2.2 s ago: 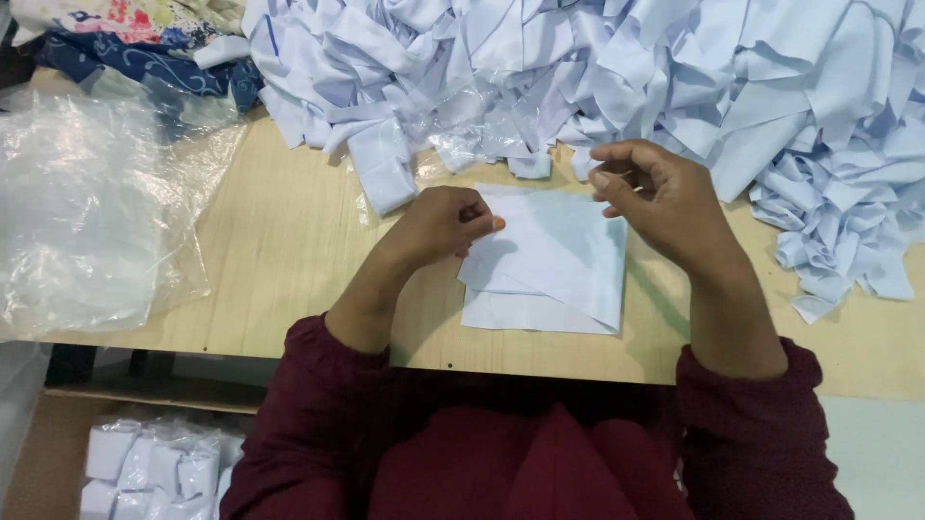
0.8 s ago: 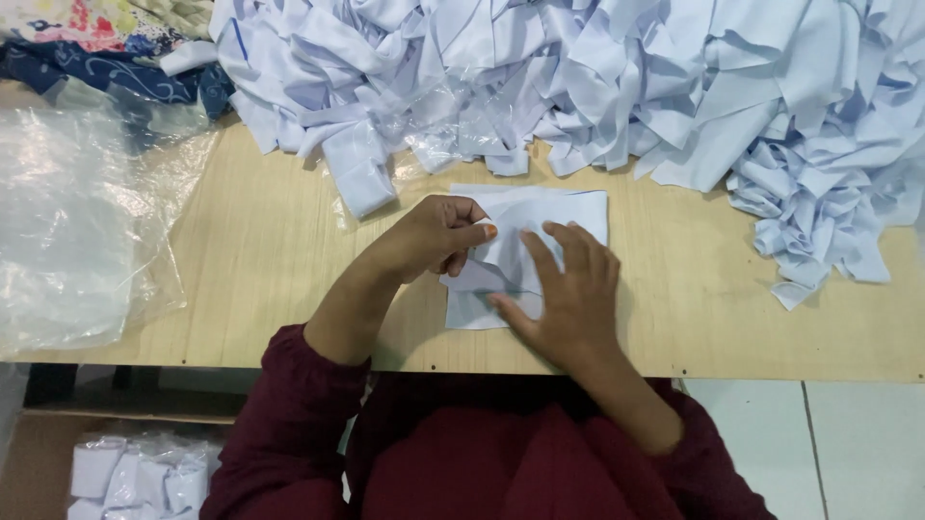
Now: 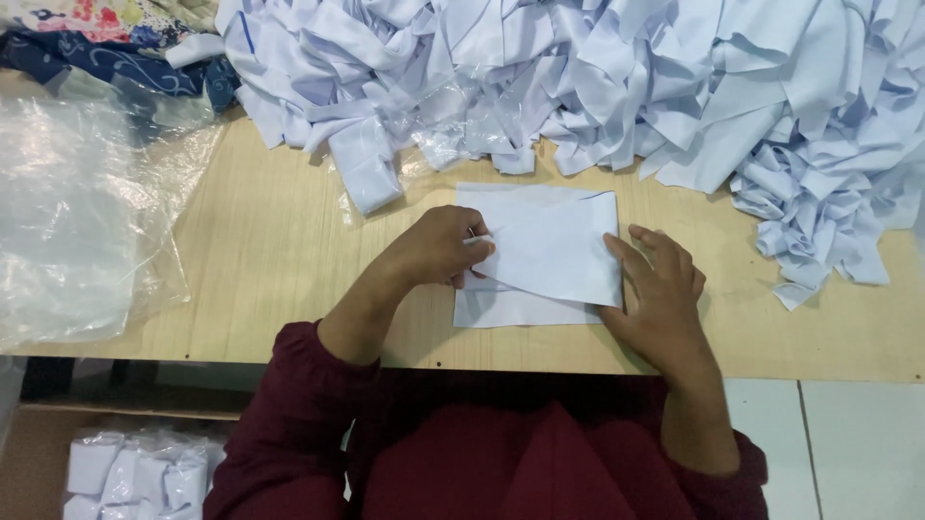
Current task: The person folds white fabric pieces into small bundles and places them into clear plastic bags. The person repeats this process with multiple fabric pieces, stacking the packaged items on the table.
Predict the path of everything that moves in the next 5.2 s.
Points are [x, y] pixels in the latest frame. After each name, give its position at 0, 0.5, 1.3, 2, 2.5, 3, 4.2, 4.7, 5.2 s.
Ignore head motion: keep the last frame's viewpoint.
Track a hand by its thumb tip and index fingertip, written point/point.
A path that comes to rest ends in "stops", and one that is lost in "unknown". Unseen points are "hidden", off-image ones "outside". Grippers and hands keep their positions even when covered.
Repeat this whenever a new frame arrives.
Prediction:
white fabric piece: [538, 256] [539, 254] [542, 224] [539, 222] [540, 223] [540, 225] [550, 231] [551, 238] [551, 243]
left hand: [484, 248]/[484, 244] [473, 294]/[476, 271] [464, 227]/[465, 216] [471, 219]/[465, 175] [472, 210]/[468, 179] [466, 210]/[469, 197] [491, 174]/[495, 174] [520, 277]/[539, 269] [519, 269]/[542, 265]
right hand: [606, 303]/[608, 244] [651, 306]/[620, 286] [625, 234]/[625, 206] [612, 215]/[612, 181] [616, 212]/[620, 172] [617, 220]/[614, 203] [579, 307]/[589, 285] [551, 324]/[565, 313] [589, 315]/[577, 312]

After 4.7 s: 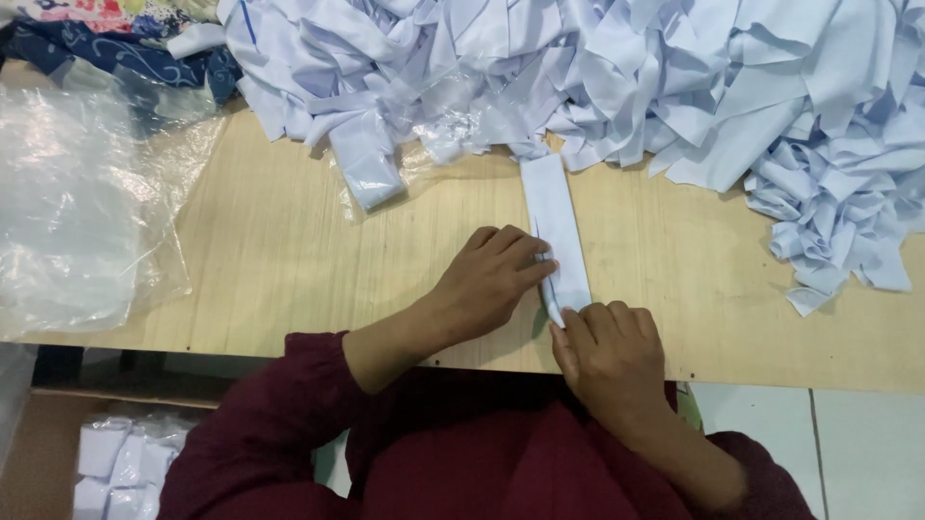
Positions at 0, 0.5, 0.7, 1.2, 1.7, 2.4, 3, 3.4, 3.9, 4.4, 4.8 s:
white fabric piece: [556, 240] [557, 245] [558, 245] [567, 225] [560, 209] [560, 210] [563, 197] [552, 169] [557, 172] [553, 182] [560, 160]
left hand: [523, 278]/[544, 271] [523, 270]/[547, 267] [521, 273]/[543, 268] [545, 264]/[545, 244] [538, 212]/[529, 199] [541, 230]/[536, 203] [551, 206]/[538, 198] [544, 183]/[531, 156] [544, 172]/[534, 144] [549, 172]/[547, 161] [515, 136]/[553, 172]
right hand: [554, 327]/[569, 317] [594, 319]/[581, 316] [592, 322]/[577, 314] [598, 233]/[588, 226] [569, 188]/[581, 171] [574, 197]/[580, 180] [579, 176]/[585, 163] [591, 143]/[579, 148] [564, 156]/[571, 172] [558, 170]/[561, 172] [575, 164]/[571, 167]

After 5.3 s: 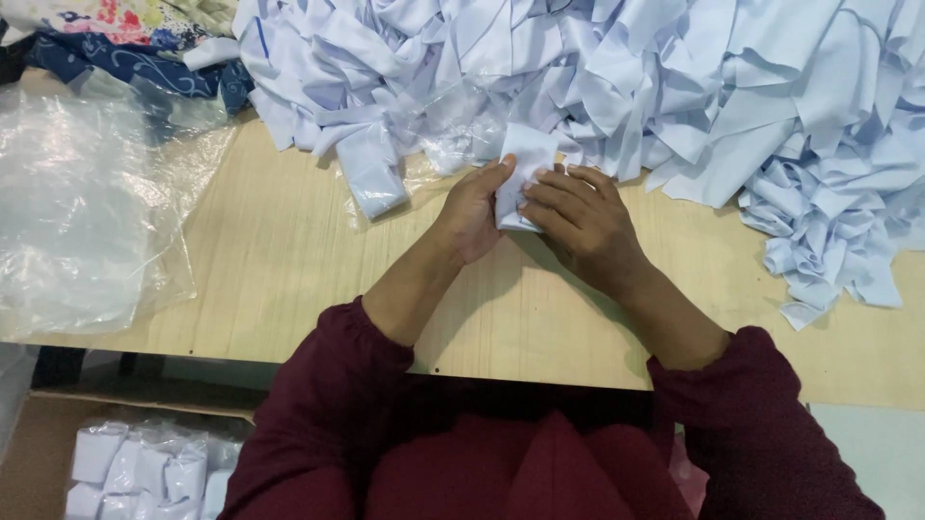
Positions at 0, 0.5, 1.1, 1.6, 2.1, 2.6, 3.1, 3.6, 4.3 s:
white fabric piece: [523, 176] [525, 178] [555, 205] [525, 180] [528, 181] [549, 185] [555, 181] [551, 188] [548, 190]
left hand: [514, 159]/[530, 151] [516, 167]/[528, 152] [558, 202]/[569, 180] [522, 170]/[530, 155] [528, 177]/[535, 160] [537, 199]/[557, 167] [537, 160]/[555, 183] [542, 190]/[543, 175] [538, 184]/[539, 165]
right hand: [525, 215]/[524, 209] [538, 224]/[525, 206] [589, 165]/[601, 151] [557, 198]/[541, 199] [539, 213]/[534, 210] [562, 186]/[577, 158] [570, 184]/[570, 179] [566, 185]/[563, 179] [551, 209]/[573, 148]

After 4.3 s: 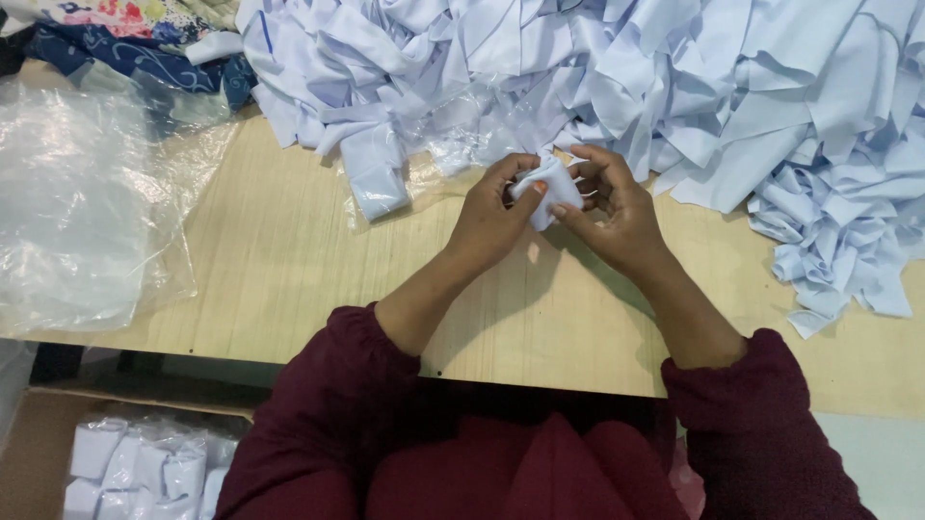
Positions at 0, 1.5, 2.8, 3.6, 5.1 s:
white fabric piece: [551, 191] [565, 167] [562, 207] [525, 125] [486, 218]
clear plastic bag with fabric bundles: [421, 147] [421, 147] [421, 147] [421, 147] [441, 205]
left hand: [541, 184]/[542, 165] [558, 194]/[537, 168] [547, 203]/[552, 188] [481, 146]/[463, 105] [548, 243]/[528, 171]
right hand: [553, 209]/[576, 148] [586, 171]/[600, 160] [569, 214]/[568, 179] [533, 120]/[543, 102] [526, 217]/[519, 212]

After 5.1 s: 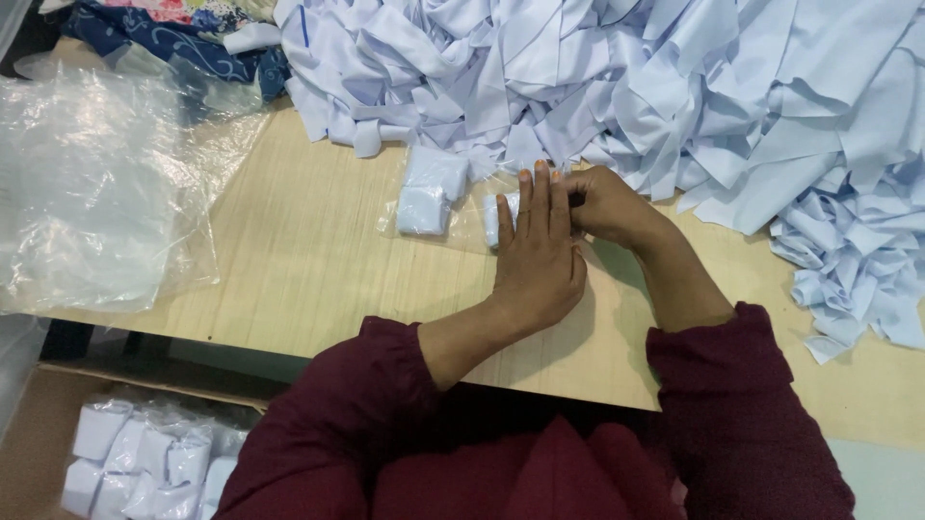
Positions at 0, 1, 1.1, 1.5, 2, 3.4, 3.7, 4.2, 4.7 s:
white fabric piece: [509, 221] [503, 225] [499, 225] [495, 227] [485, 217] [477, 225] [476, 224] [473, 229] [482, 246]
clear plastic bag with fabric bundles: [470, 205] [470, 206] [471, 207] [470, 208] [467, 205] [469, 210] [466, 210] [460, 214] [462, 225]
left hand: [571, 250]/[558, 178] [575, 261]/[565, 181] [575, 261]/[564, 181] [571, 261]/[560, 180] [564, 262]/[566, 178] [520, 277]/[512, 212] [522, 279]/[513, 211] [520, 276]/[507, 206] [484, 275]/[465, 216]
right hand: [549, 223]/[542, 218] [551, 220]/[548, 216] [552, 225]/[547, 222] [556, 235]/[546, 231] [556, 227]/[545, 221] [538, 230]/[543, 234] [538, 222]/[535, 228] [521, 223]/[520, 228] [528, 231]/[517, 243]

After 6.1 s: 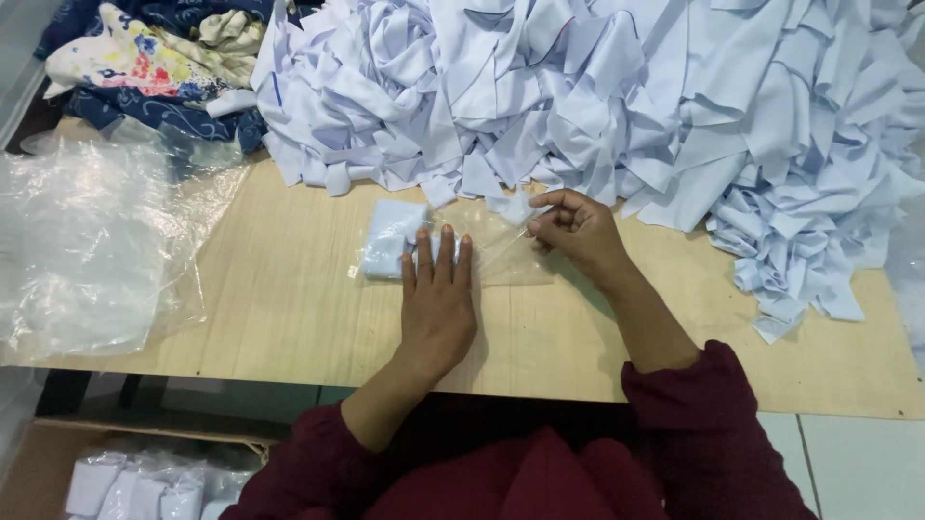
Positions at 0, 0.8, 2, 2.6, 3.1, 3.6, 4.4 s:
white fabric piece: [438, 254] [411, 231] stops
clear plastic bag with fabric bundles: [451, 246] [469, 208] stops
long white fabric piece: hidden hidden [784, 266] [770, 390] [542, 295] [511, 301] [578, 305]
left hand: [464, 283]/[464, 241] [601, 148]/[606, 136] [622, 257]/[629, 249] [550, 334]/[554, 322] [394, 216]/[384, 200] [334, 299]/[313, 277] [317, 317]/[302, 302]
right hand: [531, 228]/[532, 203] [722, 102]/[722, 104] unknown

